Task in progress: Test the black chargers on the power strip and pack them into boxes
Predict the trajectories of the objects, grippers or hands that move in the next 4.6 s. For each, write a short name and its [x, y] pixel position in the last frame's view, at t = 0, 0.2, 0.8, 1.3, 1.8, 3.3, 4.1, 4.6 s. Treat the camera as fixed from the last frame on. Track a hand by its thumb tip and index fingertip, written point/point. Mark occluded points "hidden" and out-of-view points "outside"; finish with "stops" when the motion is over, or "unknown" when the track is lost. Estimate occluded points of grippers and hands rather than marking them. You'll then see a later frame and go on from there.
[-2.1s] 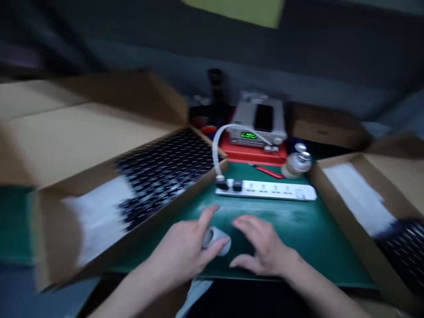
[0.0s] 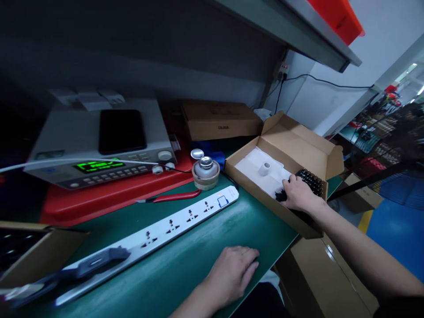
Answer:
bunch of black chargers: [282, 194] [273, 189] [288, 197] [251, 236] [254, 231] [250, 235] [233, 230] [243, 226]
left hand: [257, 264]/[261, 261] [257, 264]/[261, 261] [250, 233]/[257, 233] [268, 170]/[275, 167] [280, 181]/[285, 172] unknown
right hand: [280, 202]/[284, 186] [274, 200]/[274, 181] [282, 219]/[281, 179] [252, 266]/[241, 229] [255, 254]/[245, 227] [253, 263]/[241, 232] [238, 239]/[231, 219] [223, 244]/[219, 217]

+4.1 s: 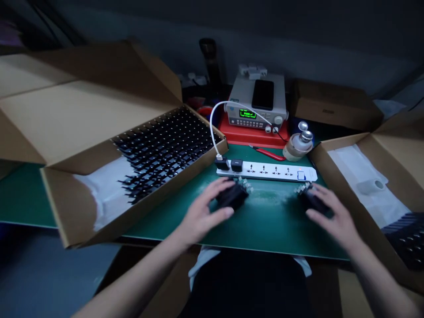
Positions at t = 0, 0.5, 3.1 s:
bunch of black chargers: [311, 200] [333, 199] [295, 196]
bunch of black chargers: [231, 195] [200, 175] [271, 193]
left hand: [227, 205]/[231, 182] [222, 202]/[218, 175] [272, 203]/[284, 176]
right hand: [311, 209]/[310, 191] [303, 202]/[308, 181] [319, 252]/[327, 210]

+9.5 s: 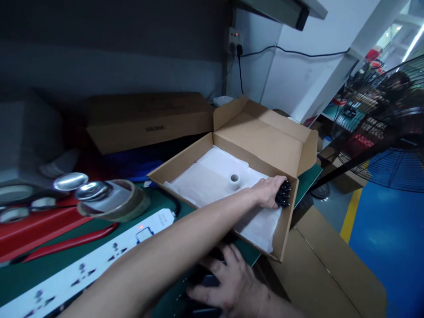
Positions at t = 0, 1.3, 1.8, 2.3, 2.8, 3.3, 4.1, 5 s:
bunch of black chargers: [202, 292] hidden hidden outside outside stops
left hand: [279, 207]/[288, 184] outside unknown

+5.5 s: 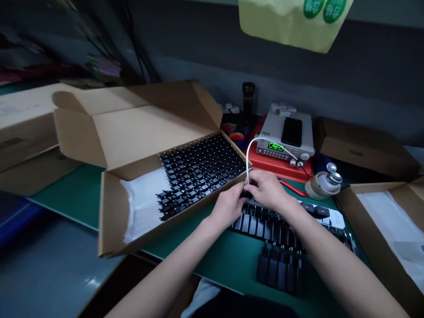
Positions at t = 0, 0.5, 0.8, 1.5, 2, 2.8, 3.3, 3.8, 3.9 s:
white test cable: [252, 141] [269, 137] [269, 137] [295, 154] [264, 163] [267, 168] [262, 174] [264, 171] [264, 171]
black charger: [246, 193] [249, 191] [248, 201] [255, 197] [150, 176] hidden hidden hidden hidden
black charger: [261, 197] [261, 197] [261, 197] [264, 197] [159, 179] hidden hidden hidden hidden
pair of black chargers: hidden hidden hidden hidden [223, 217] [228, 212] [232, 204] [258, 198] [258, 196]
left hand: [245, 196]/[250, 184] [245, 197]/[249, 189] [248, 202]/[251, 199] [263, 209]/[265, 192] [163, 186]/[159, 162] [232, 232]/[232, 206] [227, 212]/[233, 199] [256, 198]/[266, 196] [249, 194]/[257, 194]
right hand: [247, 185]/[249, 186] [261, 193]/[263, 195] [262, 192]/[264, 195] [286, 192]/[284, 190] [277, 195]/[275, 192] [282, 194]/[279, 193] [296, 199]/[293, 201] stops

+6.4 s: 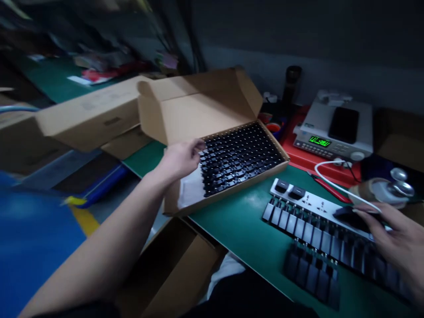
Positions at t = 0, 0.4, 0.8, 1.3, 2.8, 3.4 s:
white test cable: [321, 175] [327, 176] [323, 188] [355, 179] [386, 176] [327, 152]
pair of black chargers: [272, 214] [272, 215] [296, 212] [335, 211] hidden hidden
bunch of black chargers: hidden hidden [365, 224] [365, 224] [372, 233] [335, 257]
left hand: [202, 156]/[208, 147] [277, 227]/[278, 209] [291, 221]/[305, 213] [329, 211]/[334, 212] [360, 231]/[369, 227] [340, 278]/[345, 243]
right hand: [360, 213]/[359, 208] [380, 217]/[376, 215] [389, 228]/[384, 227] [389, 226]/[392, 228] [391, 232]/[386, 229] [305, 183]/[305, 180]

